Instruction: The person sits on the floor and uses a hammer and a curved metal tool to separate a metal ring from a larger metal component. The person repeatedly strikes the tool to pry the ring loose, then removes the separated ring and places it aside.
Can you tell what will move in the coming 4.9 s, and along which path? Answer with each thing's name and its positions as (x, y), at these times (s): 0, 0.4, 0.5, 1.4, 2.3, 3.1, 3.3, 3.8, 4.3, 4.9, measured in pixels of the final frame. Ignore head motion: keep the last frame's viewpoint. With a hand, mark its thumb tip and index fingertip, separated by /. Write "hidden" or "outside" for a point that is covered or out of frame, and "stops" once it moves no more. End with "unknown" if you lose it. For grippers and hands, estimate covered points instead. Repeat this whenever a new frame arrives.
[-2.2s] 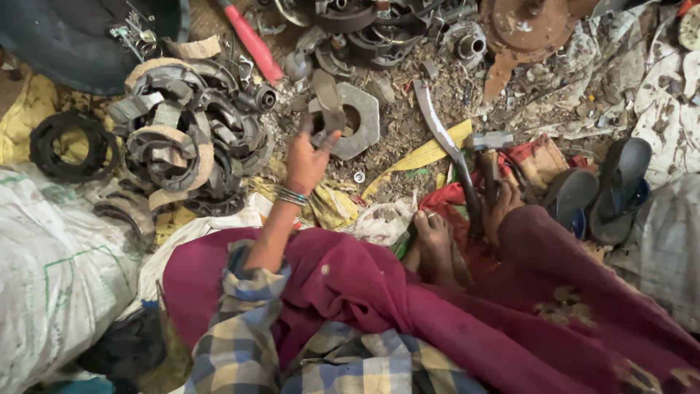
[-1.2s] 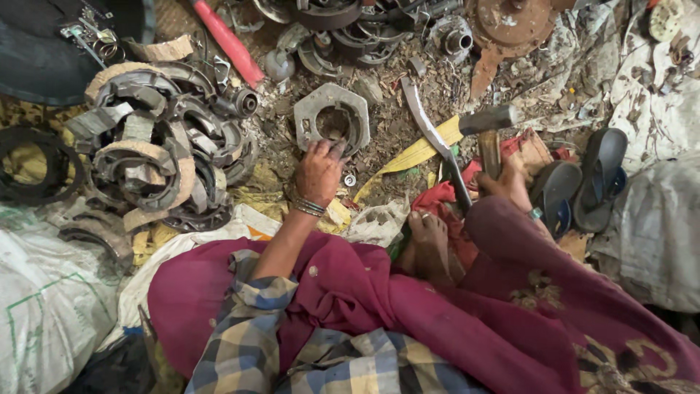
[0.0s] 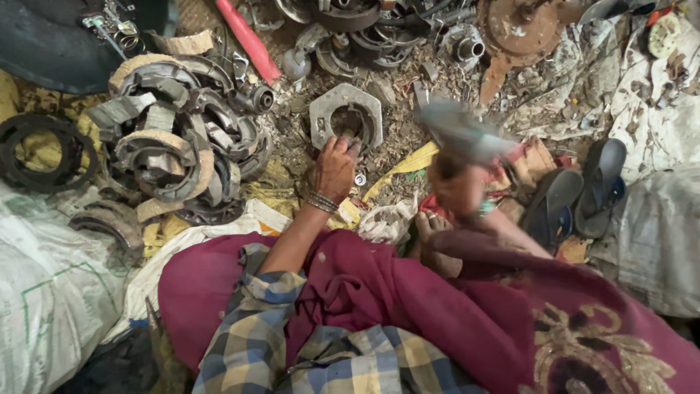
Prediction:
hammer with wooden handle: (462, 142) (565, 102) (610, 116) (412, 127) (534, 74) (591, 118) (411, 142) (530, 163) (618, 137) (528, 131)
left hand: (351, 156)/(358, 142) (354, 161)/(357, 148) (356, 161)/(358, 149) (354, 160)/(356, 154) (354, 161)/(357, 150) (355, 161)/(361, 147) (355, 157)/(362, 147) (362, 158)/(364, 144) (367, 156)/(366, 142) (362, 158)/(364, 142)
right hand: (427, 159)/(427, 146) (488, 140)/(512, 124) (502, 137)/(523, 124) (417, 164)/(425, 145) (484, 124)/(502, 109) (483, 145)/(515, 124) (416, 175)/(429, 157) (438, 161)/(453, 143) (515, 148)/(543, 135) (477, 164)/(484, 162)

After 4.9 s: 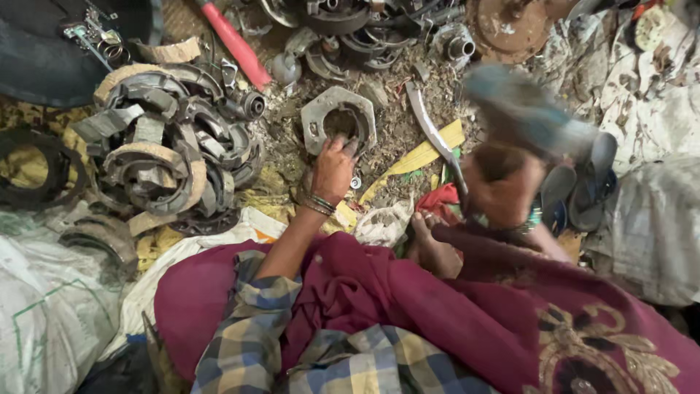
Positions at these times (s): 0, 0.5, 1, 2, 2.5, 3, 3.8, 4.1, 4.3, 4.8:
hammer with wooden handle: (518, 126) (440, 127) (408, 158) (413, 165) (414, 166) (415, 165) (404, 145) (536, 106) (548, 136) (532, 91)
left hand: (355, 158)/(356, 141) (354, 157)/(357, 142) (350, 151)/(358, 139) (363, 144)/(359, 128) (355, 119)/(349, 112) (350, 152)/(354, 138) (345, 157)/(347, 152) (346, 154)/(352, 145) (349, 154)/(352, 149) (346, 152)/(350, 138)
right hand: (469, 160)/(476, 158) (431, 174)/(453, 152) (418, 185)/(427, 171) (421, 202)/(433, 180) (423, 202)/(434, 183) (422, 203)/(434, 181) (414, 178)/(425, 162) (481, 149)/(493, 141) (455, 139)/(461, 128) (475, 143)/(497, 129)

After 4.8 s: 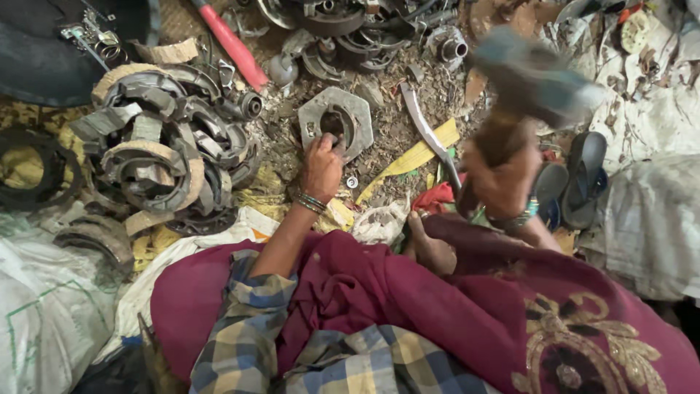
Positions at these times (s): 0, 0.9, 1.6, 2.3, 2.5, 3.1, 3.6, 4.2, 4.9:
hammer with wooden handle: (525, 96) (521, 170) (529, 169) (562, 193) (406, 151) (407, 157) (620, 166) (518, 109) (495, 129)
left hand: (342, 155)/(345, 141) (352, 160)/(352, 145) (350, 159)/(356, 147) (352, 155)/(358, 140) (348, 154)/(357, 138) (348, 158)/(352, 146) (355, 161)/(357, 144) (350, 158)/(353, 140) (357, 154)/(357, 140)
right hand: (470, 147)/(491, 133) (439, 157)/(446, 147) (447, 164)/(458, 153) (455, 166)/(461, 154) (413, 186)/(422, 166) (406, 184)/(416, 168) (499, 153)/(524, 139) (473, 158)/(487, 148) (456, 167)/(460, 162)

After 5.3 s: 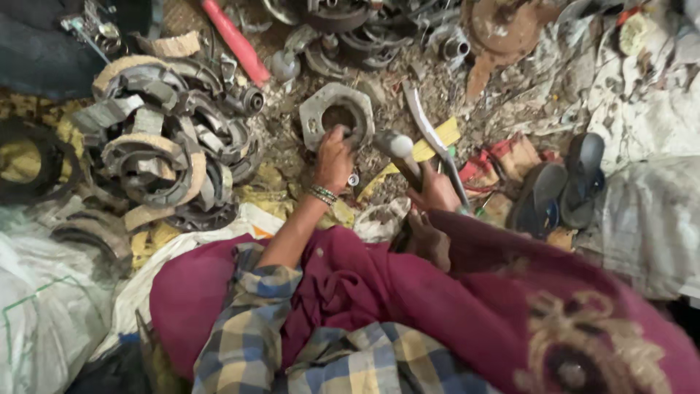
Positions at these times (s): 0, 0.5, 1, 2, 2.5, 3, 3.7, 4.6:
hammer with wooden handle: (400, 155) (605, 185) (446, 128) (479, 124) (505, 139) (500, 148) stops
curved metal blade tool: (434, 140) (434, 140) (434, 140) (434, 140) (434, 140) (434, 140) (445, 137) (561, 104)
curved metal brake shoe: (359, 120) (359, 120) (356, 121) (354, 118) (341, 129) (339, 134) (348, 138) (350, 137)
left hand: (352, 147)/(361, 134) (358, 151)/(358, 135) (355, 151)/(355, 136) (363, 149)/(352, 119) (331, 137)/(330, 121) (322, 137)/(316, 119) (341, 152)/(331, 125) (350, 152)/(336, 130)
right hand: (411, 182)/(422, 167) (464, 164)/(474, 148) (435, 175)/(448, 155) (468, 173)/(478, 163) (480, 169)/(499, 155) (438, 200)/(456, 171) (447, 202)/(470, 170) (458, 156)/(455, 150)

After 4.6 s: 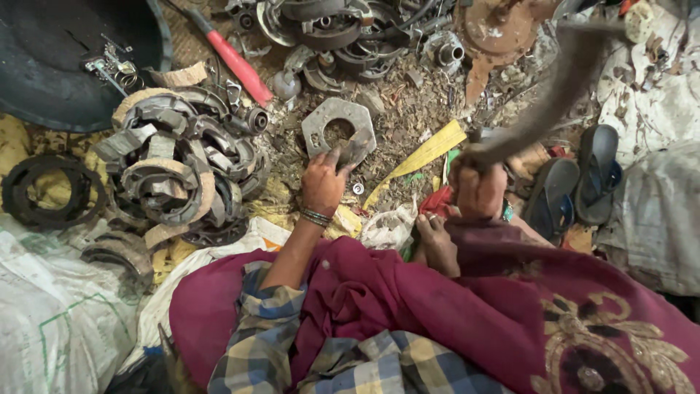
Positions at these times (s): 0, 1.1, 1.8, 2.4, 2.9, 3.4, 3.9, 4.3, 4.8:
curved metal blade tool: (547, 109) (524, 92) (497, 188) (407, 158) (452, 154) (461, 161) (449, 156) (436, 92) (404, 109)
right hand: (456, 164)/(453, 158) (462, 146)/(463, 136) (430, 165)/(430, 158) (408, 184)/(418, 181) (425, 169)/(429, 167) (431, 167)/(434, 170) (429, 165)/(432, 160) (440, 160)/(446, 151) (426, 165)/(436, 161)

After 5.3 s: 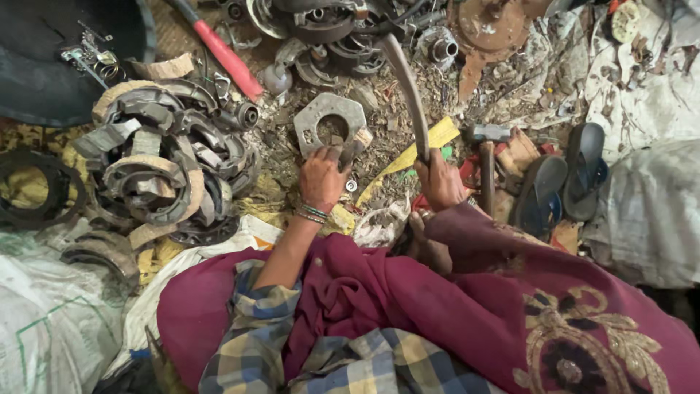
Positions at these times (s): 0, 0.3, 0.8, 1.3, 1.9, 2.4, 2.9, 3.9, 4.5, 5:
curved metal blade tool: (412, 98) (392, 123) (394, 117) (407, 103) (395, 132) (377, 143) (370, 142) (401, 136) (420, 152) (419, 152)
curved metal brake shoe: (354, 147) (353, 153) (352, 149) (353, 147) (353, 147) (351, 150) (351, 148) (351, 147) (313, 129) (302, 140)
left hand: (352, 168)/(339, 148) (350, 167)/(338, 151) (346, 166)/(334, 150) (348, 165)/(336, 149) (352, 167)/(337, 148) (351, 168)/(338, 147) (350, 165)/(337, 146) (350, 162)/(337, 140) (332, 160)/(304, 125) (316, 141)/(313, 131)
right hand: (419, 166)/(429, 162) (410, 190)/(414, 172) (413, 177)/(422, 172) (417, 172)/(430, 166) (410, 173)/(418, 162) (403, 172)/(413, 168) (407, 175)/(417, 169) (423, 191)/(432, 190) (424, 196)/(427, 196) (424, 195)/(427, 194)

